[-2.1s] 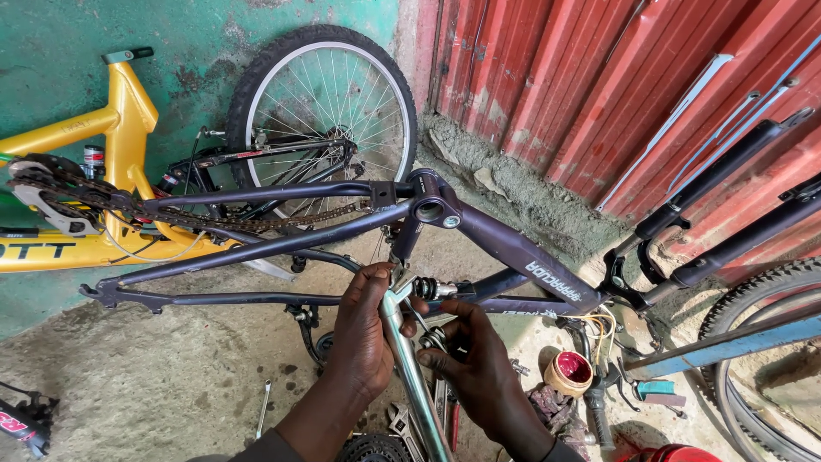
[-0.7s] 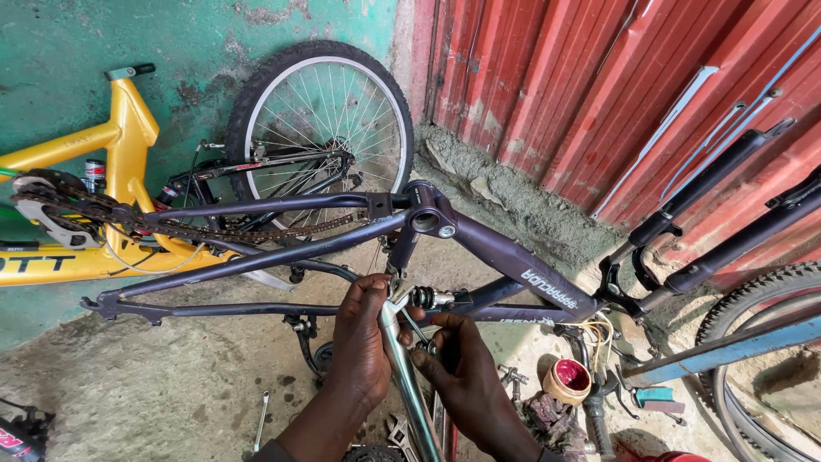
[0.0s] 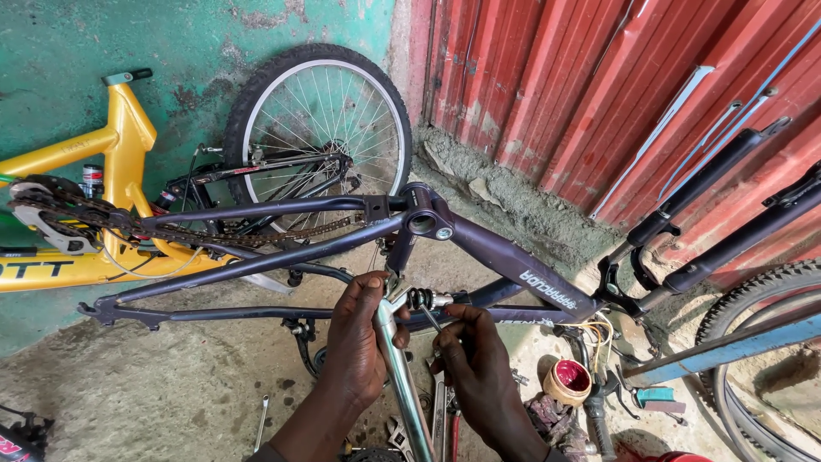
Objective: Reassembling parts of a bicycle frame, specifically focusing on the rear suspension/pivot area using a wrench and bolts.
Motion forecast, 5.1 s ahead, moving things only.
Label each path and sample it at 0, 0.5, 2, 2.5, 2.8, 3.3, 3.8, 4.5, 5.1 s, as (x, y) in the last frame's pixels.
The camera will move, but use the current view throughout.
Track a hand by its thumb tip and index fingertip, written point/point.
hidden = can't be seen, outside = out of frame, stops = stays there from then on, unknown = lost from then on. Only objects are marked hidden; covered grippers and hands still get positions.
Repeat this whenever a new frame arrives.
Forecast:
folding hex key multi-tool: (452, 349) (449, 372) (439, 366) (478, 363) (485, 363) (486, 358) (485, 351) (484, 349) (476, 351)
left hand: (375, 283)/(388, 276) (403, 294)/(405, 270) (370, 279)/(419, 281) (394, 284)/(424, 288) (399, 289)/(430, 298) (394, 287)/(424, 300) (396, 288)/(421, 303) (415, 298)/(436, 294) (416, 298)/(433, 289)
right hand: (444, 338)/(446, 314) (420, 355)/(441, 314) (401, 380)/(437, 317) (466, 323)/(451, 290) (502, 305)/(457, 288) (500, 301)/(456, 290) (498, 305)/(452, 287) (456, 328)/(464, 290) (444, 336)/(453, 297)

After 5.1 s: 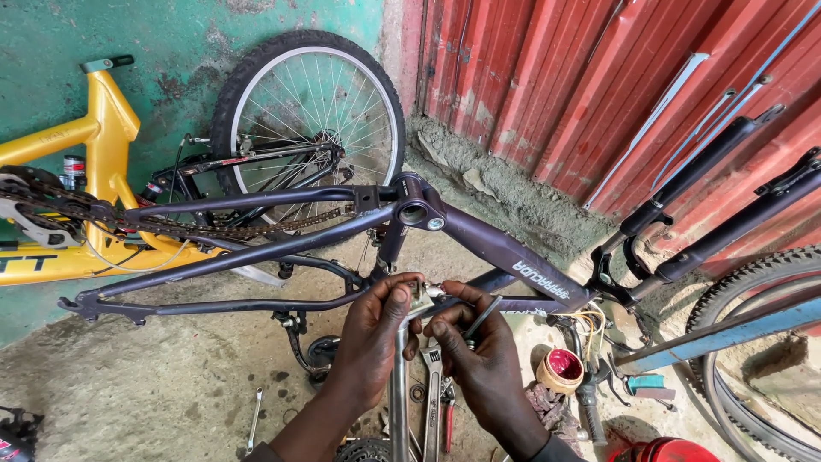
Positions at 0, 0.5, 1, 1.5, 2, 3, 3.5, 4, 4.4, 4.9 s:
silver seat post with clamp: (398, 381) (394, 381) (394, 375) (405, 382) (414, 387) (400, 375) stops
folding hex key multi-tool: (467, 343) (454, 349) (438, 362) (436, 366) (441, 351) (430, 348) (428, 348) (445, 345) (422, 348) (425, 348)
left hand: (407, 291)/(424, 282) (374, 273)/(391, 270) (368, 270)/(389, 271) (386, 277)/(407, 275) (391, 285)/(411, 283) (339, 261)/(369, 275) (343, 264)/(375, 279) stops
right hand: (435, 328)/(444, 290) (443, 347)/(451, 318) (432, 336)/(448, 294) (428, 333)/(440, 301) (425, 333)/(446, 292) (434, 342)/(429, 315) (432, 341)/(427, 317) (431, 345)/(444, 303) (434, 339)/(430, 317) (436, 337)/(432, 323)

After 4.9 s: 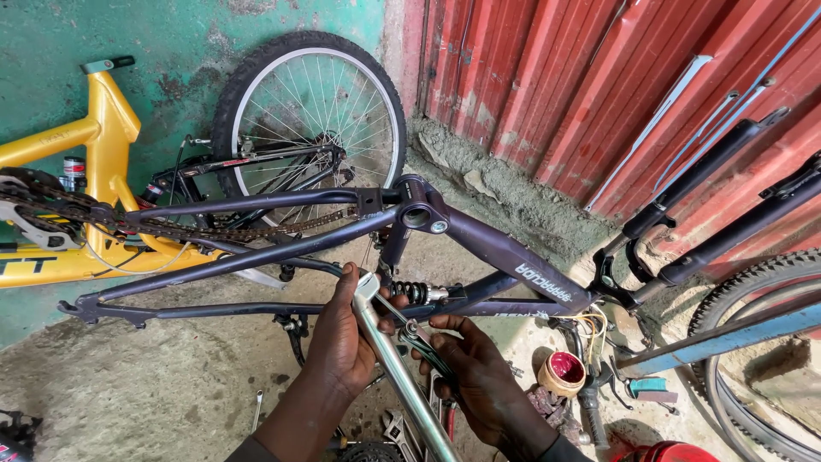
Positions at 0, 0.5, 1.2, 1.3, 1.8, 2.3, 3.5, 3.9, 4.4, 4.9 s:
left hand: (345, 267)/(371, 280) (353, 274)/(370, 276) (346, 266)/(378, 269) (348, 266)/(379, 270) (349, 268)/(374, 275) (346, 265)/(377, 270) stops
right hand: (437, 337)/(433, 324) (430, 355)/(440, 325) (432, 345)/(418, 338) (428, 349)/(424, 331) (436, 336)/(437, 323) (437, 338)/(417, 334) (425, 354)/(464, 282) (444, 331)/(429, 313) (426, 357)/(450, 301) (441, 335)/(424, 329)

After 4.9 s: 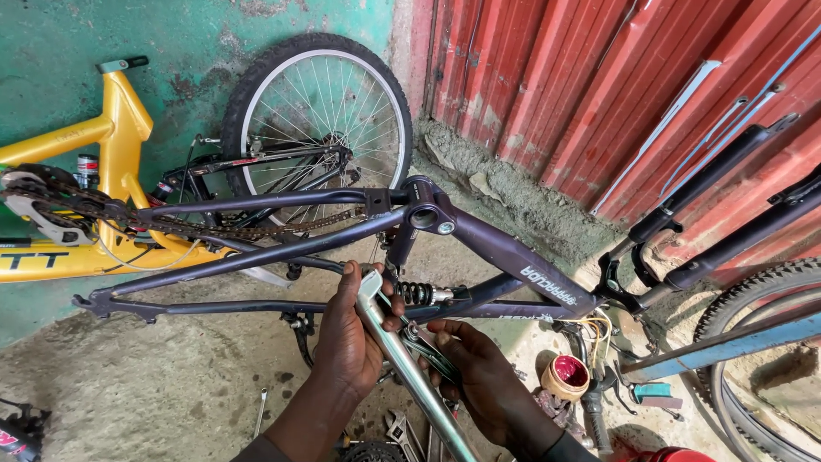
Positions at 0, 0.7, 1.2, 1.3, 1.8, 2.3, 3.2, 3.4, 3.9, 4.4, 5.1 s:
silver seat post with clamp: (412, 373) (408, 373) (407, 373) (409, 373) (409, 373) (413, 370) (407, 374) (403, 371) (411, 369) (410, 368) (402, 314)
folding hex key multi-tool: (430, 354) (432, 352) (432, 354) (433, 350) (426, 348) (431, 339) (430, 355) (430, 360) (440, 339) (431, 340) (463, 343)
left hand: (347, 266)/(378, 268) (345, 263)/(374, 265) (357, 266)/(384, 261) (357, 266)/(383, 260) (353, 266)/(383, 266) (345, 263)/(376, 258) (358, 268)/(385, 260) (354, 264)/(386, 261) (368, 268)/(394, 260) (374, 270)/(395, 259) (443, 314)/(420, 267)
right hand: (446, 335)/(429, 329) (450, 331)/(428, 321) (440, 347)/(428, 323) (437, 351)/(432, 316) (425, 363)/(431, 314) (434, 352)/(443, 300) (444, 341)/(430, 318) (435, 348)/(423, 321) (429, 355)/(445, 304) (423, 358)/(437, 318) (427, 357)/(448, 308)

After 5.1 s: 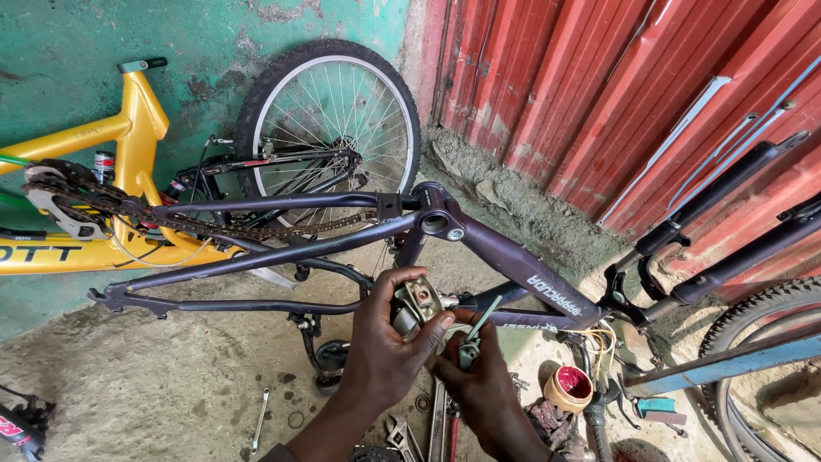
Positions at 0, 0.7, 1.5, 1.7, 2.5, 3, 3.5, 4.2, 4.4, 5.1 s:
silver seat post with clamp: (409, 318) (412, 381) (431, 333) (430, 334) (393, 296) (410, 313) (436, 345) (346, 338) stops
folding hex key multi-tool: (468, 349) (474, 348) (457, 355) (456, 356) (470, 341) (510, 355) (516, 357) (526, 377) (509, 375) (503, 381)
left hand: (450, 320)/(428, 272) (405, 287)/(400, 268) (441, 314)/(438, 278) (429, 306)/(436, 308) (412, 303)/(412, 298) (437, 328)/(419, 307) (470, 359)/(442, 352) (444, 378)/(429, 353) (467, 383)/(430, 360) (475, 386)/(421, 356)
right hand: (432, 363)/(453, 314) (436, 346)/(448, 320) (423, 368)/(460, 304) (423, 366)/(456, 305) (447, 335)/(457, 314) (460, 348)/(484, 292) (462, 365)/(484, 306) (468, 404)/(504, 312) (455, 402)/(477, 340) (447, 399)/(456, 352)

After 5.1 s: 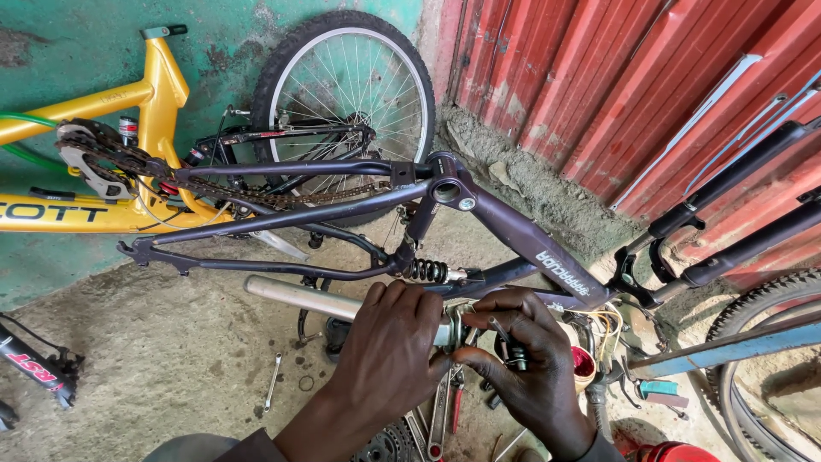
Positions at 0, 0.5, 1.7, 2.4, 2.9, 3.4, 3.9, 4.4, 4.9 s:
silver seat post with clamp: (353, 309) (349, 311) (359, 344) (342, 315) (356, 315) (354, 309) (354, 308) (419, 337) (429, 322)
folding hex key multi-tool: (511, 349) (506, 360) (504, 343) (513, 336) (518, 333) (514, 335) (526, 370) (508, 378) (485, 382)
left hand: (481, 355)/(429, 325) (439, 368)/(425, 328) (439, 362)/(427, 345) (447, 343)/(431, 320) (451, 342)/(431, 318) (452, 335)/(432, 313) (430, 334)/(418, 314) (427, 307)/(430, 303) (433, 312)/(435, 293)
right hand: (454, 364)/(464, 321) (456, 372)/(460, 353) (462, 354)/(464, 340) (465, 343)/(472, 321) (471, 342)/(469, 317) (482, 326)/(472, 305) (544, 293)/(482, 292) (540, 297)/(471, 275) (513, 301)/(444, 277)

